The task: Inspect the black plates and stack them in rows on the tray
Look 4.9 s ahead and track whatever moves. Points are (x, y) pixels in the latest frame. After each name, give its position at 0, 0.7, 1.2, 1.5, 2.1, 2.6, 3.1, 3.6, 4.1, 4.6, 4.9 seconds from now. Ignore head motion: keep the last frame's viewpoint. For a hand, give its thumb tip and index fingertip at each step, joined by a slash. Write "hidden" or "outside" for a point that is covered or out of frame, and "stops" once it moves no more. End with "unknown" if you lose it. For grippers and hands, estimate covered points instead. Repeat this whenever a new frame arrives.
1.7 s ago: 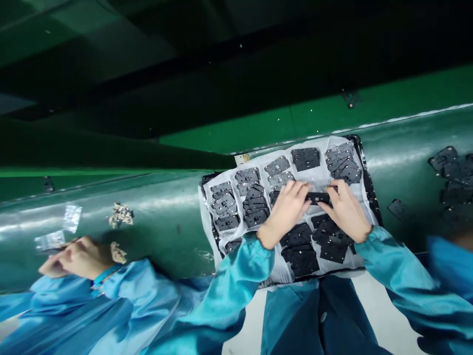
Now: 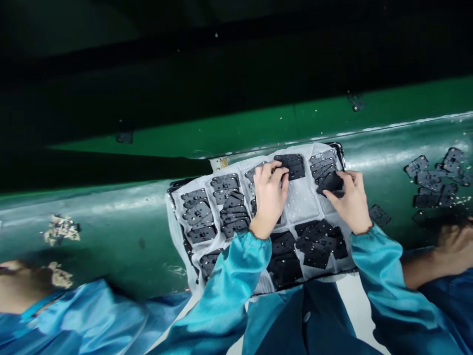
black plate: (330, 183) (327, 207) (306, 208) (294, 181) (292, 181) (292, 181) (292, 181) hidden hidden hidden hidden
black plate: hidden hidden (333, 187) (339, 187) (316, 207) (301, 213) (296, 194) (292, 194) (292, 194) hidden hidden
black plate: hidden hidden hidden hidden hidden (325, 180) (330, 174) (324, 201) (302, 214) (300, 196) (298, 192)
left hand: (285, 176)/(289, 173) (320, 202)/(323, 195) (293, 203)/(300, 199) (290, 184)/(294, 175) (313, 203)/(316, 196) (290, 202)/(302, 199) (291, 194)/(296, 187) (309, 199)/(311, 190) (290, 207)/(293, 201) (300, 203)/(299, 191) (299, 201)/(300, 193)
right hand: (330, 190)/(338, 175) (334, 209)/(339, 196) (318, 198)/(315, 197) (336, 189)/(341, 177) (322, 203)/(324, 196) (315, 200)/(313, 204) (331, 181)/(341, 164) (336, 200)/(341, 194) (315, 204)/(310, 200) (326, 179)/(332, 172) (322, 174)/(336, 165)

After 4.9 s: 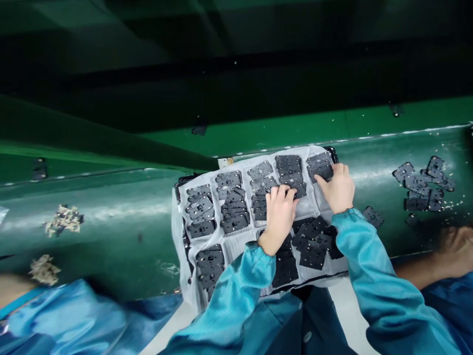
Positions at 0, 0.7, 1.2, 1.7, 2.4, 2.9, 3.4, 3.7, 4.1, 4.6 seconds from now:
black plate: (322, 174) (318, 196) (305, 204) (295, 192) (293, 188) (293, 188) hidden hidden hidden hidden
black plate: hidden (319, 169) (319, 169) (319, 169) (328, 181) (299, 206) (300, 200) stops
black plate: hidden hidden (317, 160) (317, 160) (317, 160) (317, 160) (317, 161) (317, 163) (311, 222) (313, 234)
left hand: (296, 200)/(297, 193) (307, 194)/(310, 189) (294, 198)/(295, 199) (292, 202)/(292, 190) (304, 189)/(305, 182) (289, 200)/(294, 198) (291, 205)/(296, 197) (295, 211)/(298, 194) (302, 219)/(306, 213) (302, 232)/(307, 229)
right hand: (317, 176)/(329, 168) (326, 196)/(325, 193) (316, 198)/(312, 199) (318, 171)/(331, 166) (327, 185)/(327, 190) (309, 201)/(302, 198) (317, 167)/(327, 160) (319, 161)/(330, 158) (323, 221)/(322, 215) (322, 228)/(317, 225)

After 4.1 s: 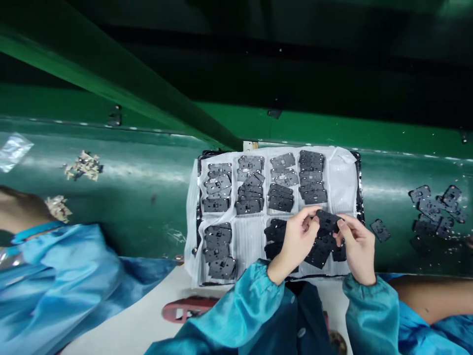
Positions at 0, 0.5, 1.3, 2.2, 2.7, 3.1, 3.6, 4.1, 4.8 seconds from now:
black plate: (327, 222) (326, 235) (319, 211) (314, 201) stops
black plate: hidden hidden hidden (290, 234) (267, 253) (242, 263) (246, 226) (244, 229) (241, 229)
black plate: hidden hidden hidden hidden hidden hidden (281, 227) (281, 228) (253, 244)
left hand: (320, 218)/(323, 213) (316, 230)/(321, 228) (265, 267)/(275, 261) (243, 267)/(248, 257) (257, 250)/(262, 240) (229, 257)/(235, 254) (235, 229)/(242, 224) (244, 246)/(249, 234) (247, 249)/(257, 243)
right hand: (339, 224)/(337, 218) (335, 230)/(330, 227) (332, 207)/(330, 204) (299, 239)/(296, 239) (273, 252)/(275, 245) (255, 253)/(253, 254) (289, 233)/(290, 220) (293, 234)/(290, 227) (266, 247)/(267, 241)

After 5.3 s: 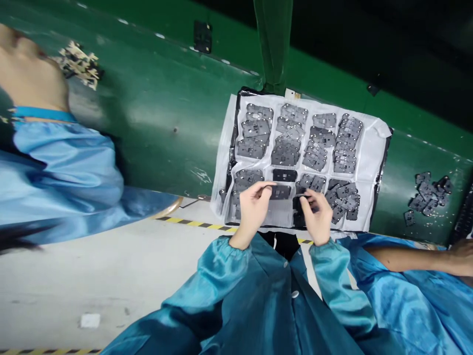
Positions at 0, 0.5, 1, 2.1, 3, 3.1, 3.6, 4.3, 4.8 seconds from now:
black plate: (278, 192) (287, 180) (287, 179) (287, 179) hidden hidden hidden hidden hidden
black plate: (313, 183) (314, 186) (312, 189) (298, 208) (283, 184) (286, 183) (282, 183) stops
black plate: hidden hidden hidden (308, 185) (308, 189) (309, 189) (311, 202) (299, 205) (287, 210)
left hand: (271, 188)/(277, 186) (281, 183)/(284, 172) (299, 196)/(302, 185) (289, 201)/(295, 199) (280, 186)/(285, 179) (290, 187)/(293, 178) (304, 199)/(306, 195) (285, 196)/(288, 195) (279, 205)/(281, 204)
right hand: (304, 199)/(304, 192) (310, 190)/(323, 184) (318, 200)/(316, 199) (310, 203)/(302, 201) (308, 189)/(309, 184) (311, 189)/(310, 186) (304, 211)/(308, 215) (310, 202)/(307, 199) (298, 205)/(294, 205)

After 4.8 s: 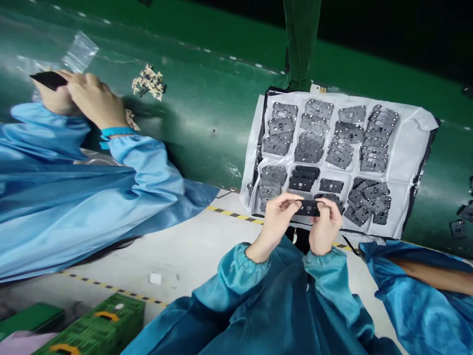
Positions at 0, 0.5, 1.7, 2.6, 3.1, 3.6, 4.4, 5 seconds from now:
black plate: (308, 208) (298, 193) hidden hidden hidden hidden hidden hidden
black plate: (331, 185) (331, 187) (318, 202) (297, 193) (293, 195) (293, 195) (293, 195) (297, 192)
black plate: hidden hidden hidden (335, 206) (316, 226) (303, 223) (306, 227) (303, 220)
left hand: (301, 203)/(302, 202) (291, 184)/(295, 176) (307, 192)/(316, 190) (289, 194)/(293, 187) (306, 223)/(309, 215) (297, 216)/(301, 212) (297, 217)/(302, 217) (293, 202)/(288, 185)
right hand: (320, 204)/(315, 204) (335, 190)/(342, 182) (331, 200)/(327, 196) (335, 212)/(340, 203) (321, 227)/(321, 218) (310, 220)/(312, 214) (320, 220)/(313, 220) (312, 214)/(308, 213)

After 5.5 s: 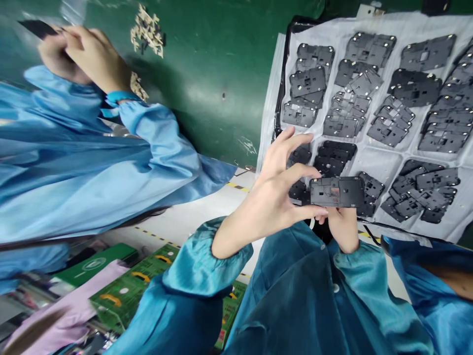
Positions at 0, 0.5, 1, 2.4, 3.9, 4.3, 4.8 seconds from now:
black plate: (336, 191) (322, 176) (328, 181) hidden hidden hidden hidden
black plate: hidden (361, 197) (359, 195) (374, 218) (330, 195) hidden hidden
black plate: hidden hidden hidden hidden (370, 197) (370, 201) (363, 212)
left hand: (330, 214)/(320, 179) (319, 186)/(320, 168) (317, 186)/(331, 168) (365, 203)/(367, 206) (334, 205)/(342, 192) (353, 198)/(352, 185) (351, 194)/(350, 194)
right hand: (327, 198)/(323, 197) (329, 198)/(330, 190) (354, 202)/(354, 194) (399, 228)/(404, 215) (377, 212)/(378, 209) (373, 204)/(382, 183) (367, 210)/(364, 199)

